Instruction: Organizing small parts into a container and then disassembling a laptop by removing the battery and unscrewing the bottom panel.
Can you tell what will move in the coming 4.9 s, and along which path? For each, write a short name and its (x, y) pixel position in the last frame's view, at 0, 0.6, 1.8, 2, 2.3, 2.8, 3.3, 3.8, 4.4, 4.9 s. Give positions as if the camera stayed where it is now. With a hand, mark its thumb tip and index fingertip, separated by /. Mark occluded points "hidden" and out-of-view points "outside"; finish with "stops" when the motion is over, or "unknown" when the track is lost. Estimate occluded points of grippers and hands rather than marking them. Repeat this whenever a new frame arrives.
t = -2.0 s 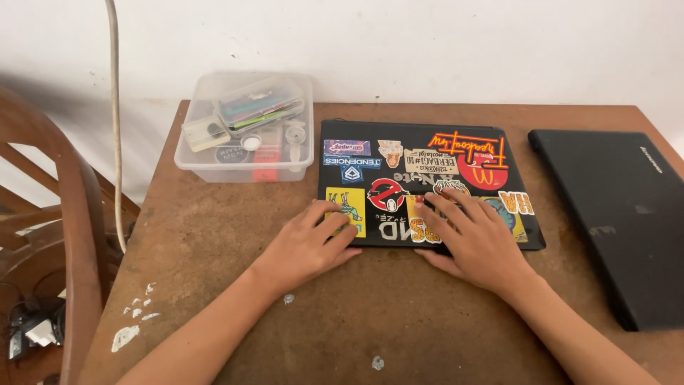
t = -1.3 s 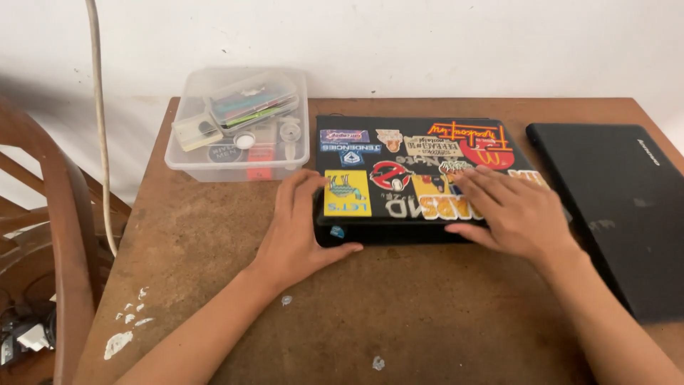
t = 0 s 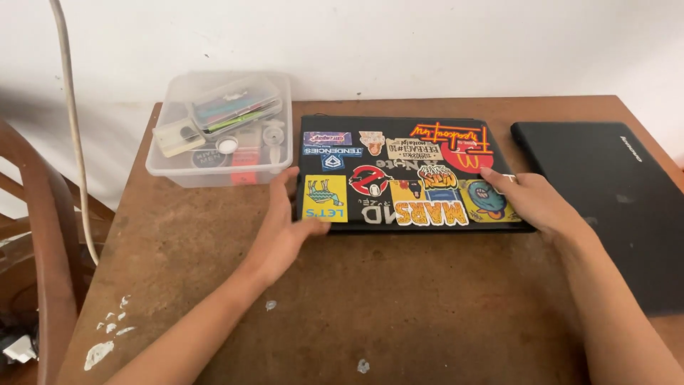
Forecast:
black laptop with stickers: (410, 173) (466, 127) (462, 177) (479, 177) (475, 123) (440, 201) (435, 235) (431, 134) (416, 153) (458, 101)
long black laptop battery: hidden hidden (479, 223) (501, 206) hidden hidden hidden hidden hidden hidden
left hand: (322, 215)/(295, 171) (358, 185)/(336, 133) (342, 154)/(354, 128) (358, 169)/(355, 136) (344, 178)/(334, 133) (333, 144)/(355, 143) (373, 174)/(385, 183) (377, 126)/(371, 131) (347, 117)/(353, 137) (385, 122)/(366, 80)
right hand: (481, 168)/(483, 203) (551, 159)/(547, 143) (560, 157)/(554, 145) (561, 158)/(556, 147) (577, 158)/(592, 130) (558, 146)/(563, 134) (549, 153)/(559, 130) (493, 143)/(509, 121) (470, 152)/(491, 125) (513, 145)/(522, 108)

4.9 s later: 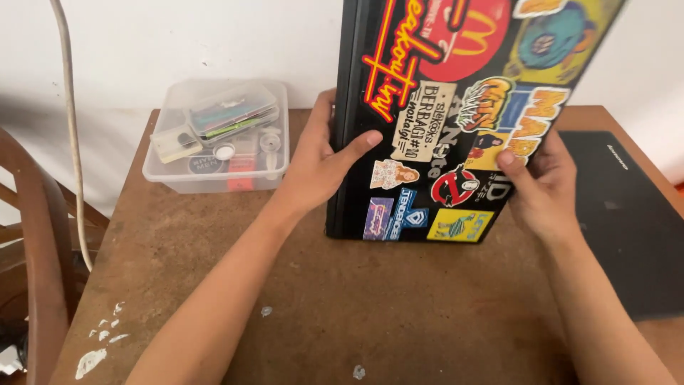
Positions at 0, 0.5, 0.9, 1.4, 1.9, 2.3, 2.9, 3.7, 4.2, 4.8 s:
black laptop with stickers: (449, 112) (456, 173) (439, 164) (415, 178) (424, 182) (416, 188) (421, 198) (432, 198) (427, 213) (446, 148)
long black laptop battery: hidden (357, 166) (355, 150) (339, 168) (338, 171) (342, 177) (347, 183) (347, 194) (350, 172) (426, 74)
left hand: (376, 134)/(358, 91) (370, 151)/(396, 129) (332, 113)/(329, 67) (343, 115)/(322, 99) (344, 110)/(331, 96) (352, 116)/(332, 95) (360, 121)/(346, 96) (357, 135)/(364, 127) (375, 128)/(366, 106) (355, 160)/(340, 137)
right hand: (503, 156)/(512, 119) (566, 170)/(551, 158) (534, 158)/(526, 176) (523, 150)/(509, 128) (538, 181)/(551, 112) (488, 163)/(480, 130) (492, 164)/(483, 144) (517, 159)/(495, 123) (520, 157)/(495, 157) (528, 187)/(513, 165)

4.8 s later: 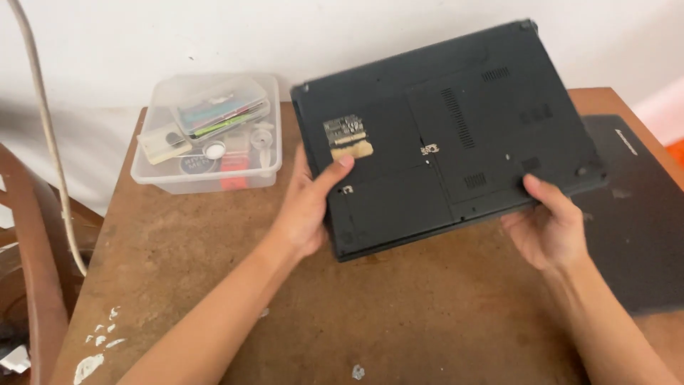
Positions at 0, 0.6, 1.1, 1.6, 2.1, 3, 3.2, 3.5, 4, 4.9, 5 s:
black laptop with stickers: (445, 143) (418, 188) (409, 212) (405, 222) stops
long black laptop battery: (422, 64) (415, 117) (405, 148) (399, 159) (398, 159) (400, 159) (400, 159) (400, 159) (399, 160) (392, 150) (393, 146)
left hand: (348, 160)/(334, 135) (331, 173)/(329, 151) (330, 192)/(315, 199) (318, 199)/(303, 209) (317, 202)/(294, 194) (342, 188)/(334, 156) (340, 185)/(330, 156) (339, 172)/(312, 144) (336, 155)/(325, 144) (333, 157)/(326, 154) (333, 157)/(327, 152)
right hand: (533, 182)/(517, 158) (519, 169)/(497, 194) (497, 188)/(511, 235) (484, 199)/(535, 228) (475, 192)/(513, 219) (461, 185)/(436, 169) (463, 187)/(437, 168) (455, 186)/(443, 159) (455, 182)/(452, 149) (411, 152)/(430, 145) (411, 149)/(428, 143)

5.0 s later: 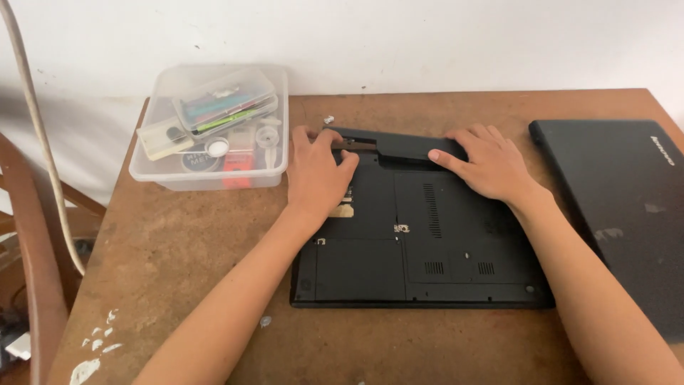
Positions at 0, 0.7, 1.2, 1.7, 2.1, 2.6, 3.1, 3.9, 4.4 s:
black laptop with stickers: (417, 227) (419, 228) (422, 232) (422, 234) (421, 233) (422, 232) (425, 233) (426, 234) (449, 224)
long black laptop battery: (408, 147) (403, 140) (395, 132) stops
left hand: (344, 157)/(337, 151) (341, 153)/(329, 145) (336, 195)/(318, 158) (313, 205)/(311, 184) (315, 205)/(312, 186) (327, 211)/(324, 180) (323, 208)/(319, 169) (328, 209)/(304, 180) (323, 188)/(321, 155)
right hand: (428, 151)/(446, 144) (443, 135)/(457, 139) (490, 177)/(503, 153) (519, 187)/(525, 183) (519, 186)/(524, 180) (516, 185)/(526, 174) (506, 182)/(511, 181) (496, 182)/(509, 204) (559, 158)/(578, 160)

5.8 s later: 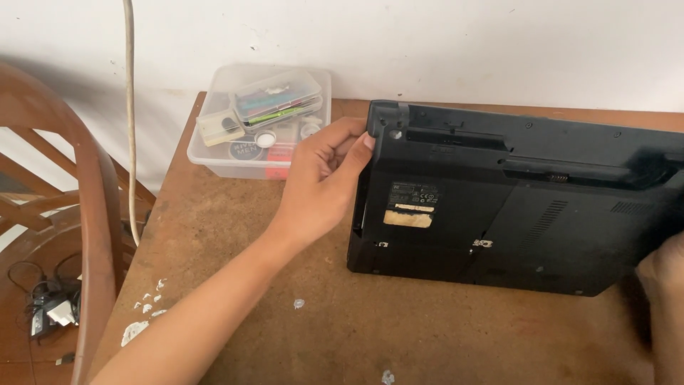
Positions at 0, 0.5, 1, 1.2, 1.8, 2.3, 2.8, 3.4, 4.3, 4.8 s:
black laptop with stickers: (508, 201) (510, 204) (511, 198) (508, 199) (516, 210) (505, 188) (478, 192) (458, 226) (448, 226) (448, 226)
left hand: (366, 137)/(387, 137) (372, 142)/(395, 133) (366, 177)/(397, 161) (367, 190)/(385, 194) (366, 209)/(376, 204) (369, 179)/(381, 176) (358, 166)/(361, 177) (371, 179)/(341, 216) (263, 117)/(243, 83) (236, 70)/(241, 75)

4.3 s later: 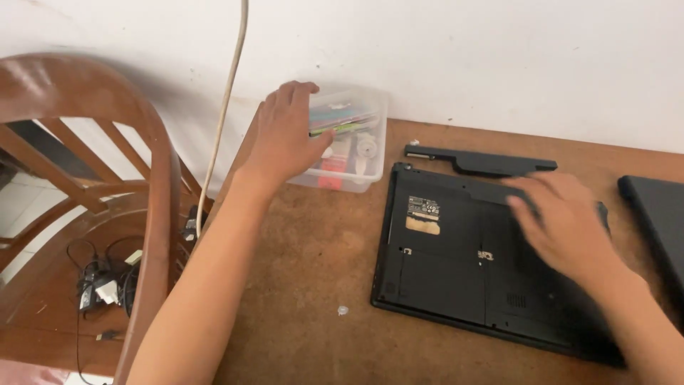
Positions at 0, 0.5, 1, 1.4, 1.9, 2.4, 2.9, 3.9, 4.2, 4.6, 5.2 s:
green screwdriver with black cap: (340, 128) (340, 128) (331, 129) (332, 128) (361, 71) (538, 130) (570, 204) (527, 249) (524, 256) (519, 260) (522, 252)
left hand: (331, 129)/(317, 96) (316, 84)/(314, 89) (294, 64)/(302, 89) (285, 69)/(297, 83) (295, 78)/(297, 97) (309, 111)/(314, 79) (415, 259)/(418, 222) (437, 247)/(443, 219) (432, 243)/(443, 217) (417, 218)/(421, 212) (358, 151)/(359, 139)
right hand: (514, 200)/(508, 181) (355, 120)/(356, 121) (348, 121)/(343, 121) (351, 126)/(346, 123) (363, 83)/(364, 68) (519, 142)/(565, 102) (547, 219)/(596, 179) (504, 265)/(553, 225) (501, 267)/(556, 222) (504, 273)/(537, 223) (510, 267)/(548, 221)

